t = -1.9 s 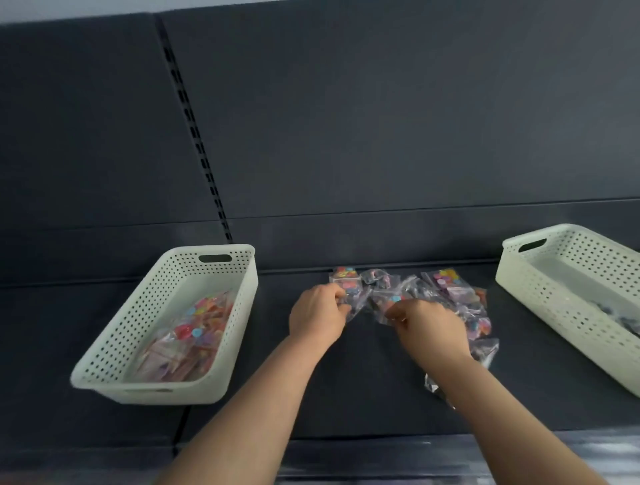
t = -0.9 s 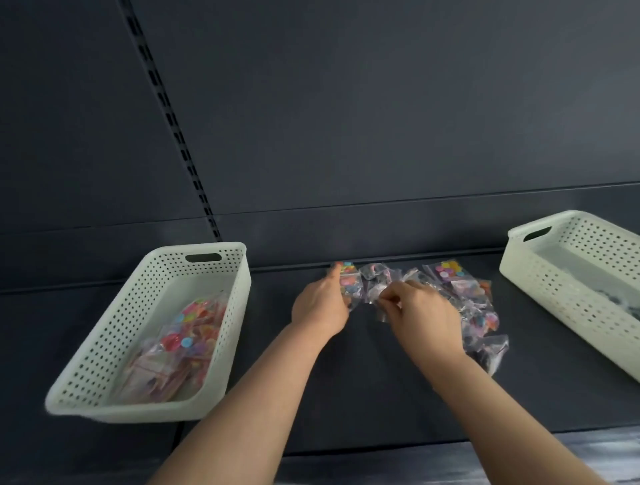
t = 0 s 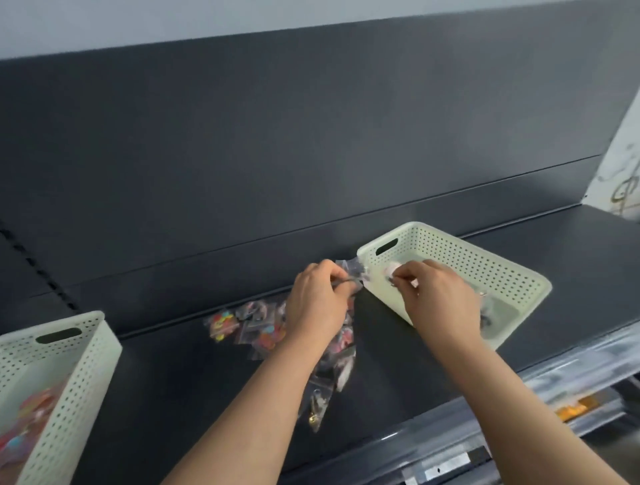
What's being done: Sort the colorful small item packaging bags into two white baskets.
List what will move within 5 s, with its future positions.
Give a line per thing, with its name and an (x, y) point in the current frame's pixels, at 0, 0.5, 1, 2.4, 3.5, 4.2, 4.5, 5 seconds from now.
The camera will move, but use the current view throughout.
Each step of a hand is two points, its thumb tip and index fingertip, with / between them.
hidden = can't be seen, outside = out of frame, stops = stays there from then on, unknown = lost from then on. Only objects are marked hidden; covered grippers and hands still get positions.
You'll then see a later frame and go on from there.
small bag of red buttons: hidden hidden hidden hidden hidden (278, 330) (138, 332) hidden
small bag of pink buttons: hidden hidden hidden hidden (344, 338) (320, 324) (216, 350) outside
clear bag of brass clasps: (317, 402) (317, 402) (317, 402) (316, 321) hidden hidden hidden hidden
clear bag of metal pieces: hidden hidden (342, 345) (346, 310) hidden hidden hidden hidden
left hand: (353, 277)/(346, 278) (405, 269)/(409, 261) (306, 354)/(306, 345) (297, 312)/(302, 306) (306, 337)/(308, 324) (279, 333)/(277, 335) (128, 339)/(131, 338) outside
right hand: (398, 273)/(398, 275) (463, 269)/(449, 265) (337, 343)/(341, 337) (355, 311)/(352, 307) (351, 326)/(341, 316) (328, 320)/(328, 320) (226, 343)/(219, 337) (7, 386)/(0, 387)

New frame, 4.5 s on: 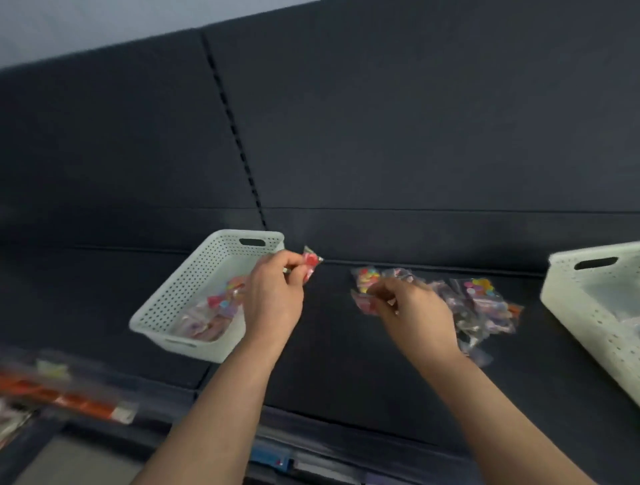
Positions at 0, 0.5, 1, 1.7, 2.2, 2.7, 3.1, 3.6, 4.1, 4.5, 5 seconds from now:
small bag of yellow and purple buttons: (480, 288) (480, 288) (480, 288) (480, 288) (480, 288) (480, 288) (480, 288) (480, 288) (480, 288) (471, 289) (450, 270)
small bag of yellow and red buttons: (366, 278) (366, 278) (366, 278) (366, 278) (395, 306) (452, 305) (306, 278) hidden hidden hidden hidden
small bag of multicolored buttons: hidden (372, 305) (352, 295) (325, 281) (355, 282) (427, 275) (215, 264) hidden hidden hidden hidden
small bag of pink buttons: (364, 301) (219, 280) hidden hidden hidden hidden hidden hidden hidden hidden hidden
left hand: (302, 264)/(304, 264) (180, 275)/(195, 262) (324, 279)/(334, 274) (327, 283)/(332, 281) (355, 284)/(365, 279) (410, 273)/(420, 270) (223, 261)/(231, 250) (208, 268)/(221, 256) (375, 300)/(383, 295) (406, 311)/(405, 305) (398, 297)/(395, 298)
right hand: (375, 298)/(370, 291) (227, 267)/(222, 265) (373, 311)/(364, 308) (379, 309)/(375, 307) (400, 297)/(399, 297) (465, 305)/(460, 303) (312, 280)/(306, 278) (256, 271)/(253, 264) (415, 325)/(400, 317) (487, 302)/(472, 284) (454, 271)/(450, 269)

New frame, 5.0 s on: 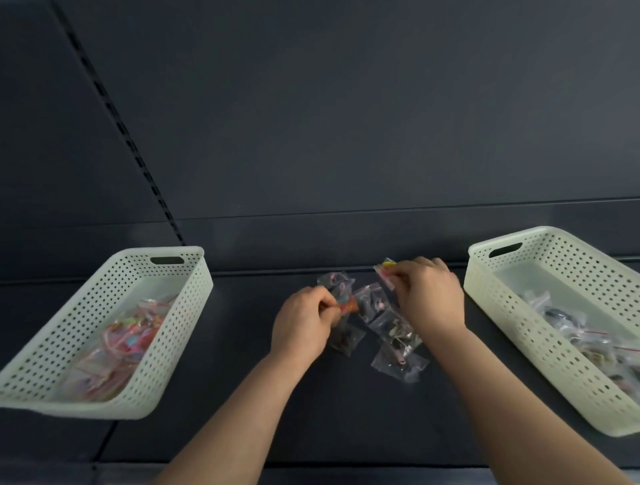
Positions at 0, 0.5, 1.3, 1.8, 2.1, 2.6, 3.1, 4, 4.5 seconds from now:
small bag of yellow and purple buttons: (386, 270) (238, 307) hidden hidden hidden hidden hidden hidden hidden
small bag of orange and pink buttons: (346, 307) (144, 298) hidden hidden hidden hidden hidden hidden hidden
clear bag of rose metal clips: hidden hidden hidden hidden (417, 346) (433, 358) (433, 299) hidden hidden
clear bag of gold clips: hidden hidden hidden (393, 340) (393, 340) (408, 346) (395, 343) hidden hidden
clear bags of dark metal clasps: (400, 364) (400, 364) (400, 364) (400, 364) (400, 364) (400, 364) (400, 364) (396, 378) (394, 386)
left hand: (337, 306)/(334, 307) (127, 304)/(129, 311) (206, 298)/(217, 287) (342, 308)/(351, 294) (357, 304)/(361, 301) (406, 311)/(410, 306) (388, 330)/(388, 335) (525, 268)/(540, 268) (327, 313)/(336, 307)
right hand: (389, 272)/(385, 271) (234, 312)/(226, 311) (270, 321)/(259, 317) (443, 328)/(425, 307) (428, 332)/(416, 330) (450, 344)/(433, 340) (452, 307)/(439, 300) (614, 320)/(580, 302) (387, 371)/(394, 353)

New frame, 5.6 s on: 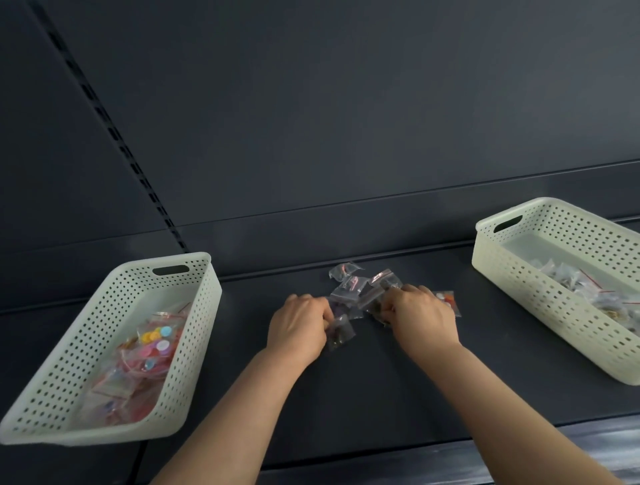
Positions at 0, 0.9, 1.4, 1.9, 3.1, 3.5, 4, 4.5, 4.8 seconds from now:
small bag of pink, blue and orange buttons: (447, 301) (447, 301) (447, 301) (447, 301) (447, 301) (447, 301) (447, 301) (459, 312) (466, 318)
clear bags of dark metal clasps: (380, 298) (385, 299) (608, 264) hidden hidden hidden hidden hidden hidden
clear bags of dark metal clips: (339, 329) (339, 289) (555, 249) hidden hidden hidden hidden hidden hidden
clear bag with copper clip: (344, 271) (344, 271) (344, 271) (344, 271) hidden (379, 307) (447, 275) hidden hidden
clear bag with small metal clip: hidden hidden (417, 286) (417, 286) (417, 286) (416, 313) (533, 255) hidden hidden
left hand: (323, 312)/(331, 310) (318, 289)/(324, 280) (528, 236)/(534, 228) (508, 258)/(523, 252) (394, 288)/(392, 283) (369, 314)/(381, 294) (431, 273)/(436, 273) (538, 237)/(546, 235) (451, 291)/(450, 282)
right hand: (391, 304)/(387, 304) (392, 306)/(394, 301) (634, 263)/(621, 262) (597, 261)/(575, 255) (457, 300)/(456, 300) (409, 317)/(415, 305) (535, 254)/(534, 252) (638, 272)/(608, 256) (525, 299)/(514, 291)

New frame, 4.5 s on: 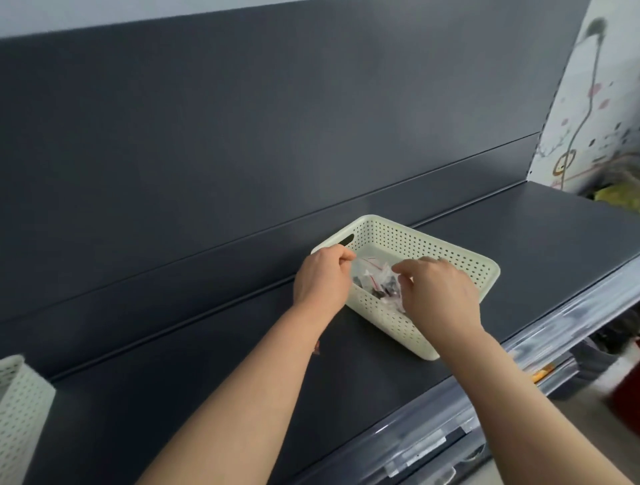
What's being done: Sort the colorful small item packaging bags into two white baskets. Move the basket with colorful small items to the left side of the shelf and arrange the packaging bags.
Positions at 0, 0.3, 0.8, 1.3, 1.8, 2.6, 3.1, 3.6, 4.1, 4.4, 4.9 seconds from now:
white perforated basket of colorful bags: (18, 415) (18, 415) (18, 415) (18, 415) (18, 415) outside outside hidden hidden hidden hidden
left hand: (343, 257)/(353, 252) (293, 320)/(294, 311) (165, 372)/(175, 374) outside/(1, 439) outside outside outside unknown
right hand: (407, 271)/(392, 261) (342, 314)/(331, 310) (256, 363)/(265, 353) (117, 413)/(82, 408) outside (87, 435)/(87, 402) (63, 448)/(42, 438) unknown

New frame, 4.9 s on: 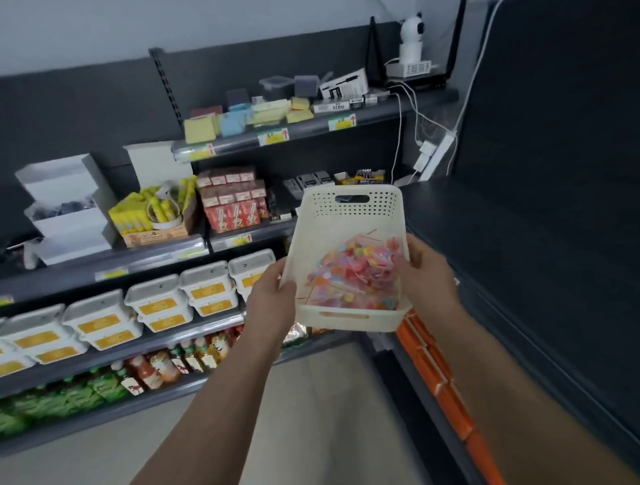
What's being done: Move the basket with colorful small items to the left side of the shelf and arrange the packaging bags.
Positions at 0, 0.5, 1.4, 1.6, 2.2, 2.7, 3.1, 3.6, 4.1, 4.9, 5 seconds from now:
white perforated basket of colorful bags: (348, 258) (407, 188) (445, 194) (442, 191) stops
small bag of pink, blue and orange buttons: hidden hidden hidden hidden hidden (459, 189) (468, 168) (532, 229) (536, 241) (529, 253) (538, 244)
left hand: (291, 279)/(302, 256) (364, 185)/(378, 173) (410, 182)/(420, 173) (409, 178)/(421, 170) (451, 179)/(461, 174) (456, 185)/(453, 181) (460, 158)/(461, 163) (527, 216)/(527, 223) (532, 227)/(530, 231) (524, 250)/(539, 254) (525, 247)/(552, 245)
right hand: (396, 251)/(387, 239) (441, 190)/(438, 180) (465, 196)/(481, 190) (460, 193)/(477, 188) (490, 229)/(489, 230) (507, 251)/(500, 256) (500, 237)/(501, 237) (541, 229)/(557, 235) (553, 237)/(544, 239) (561, 264)/(571, 259) (569, 263)/(578, 260)

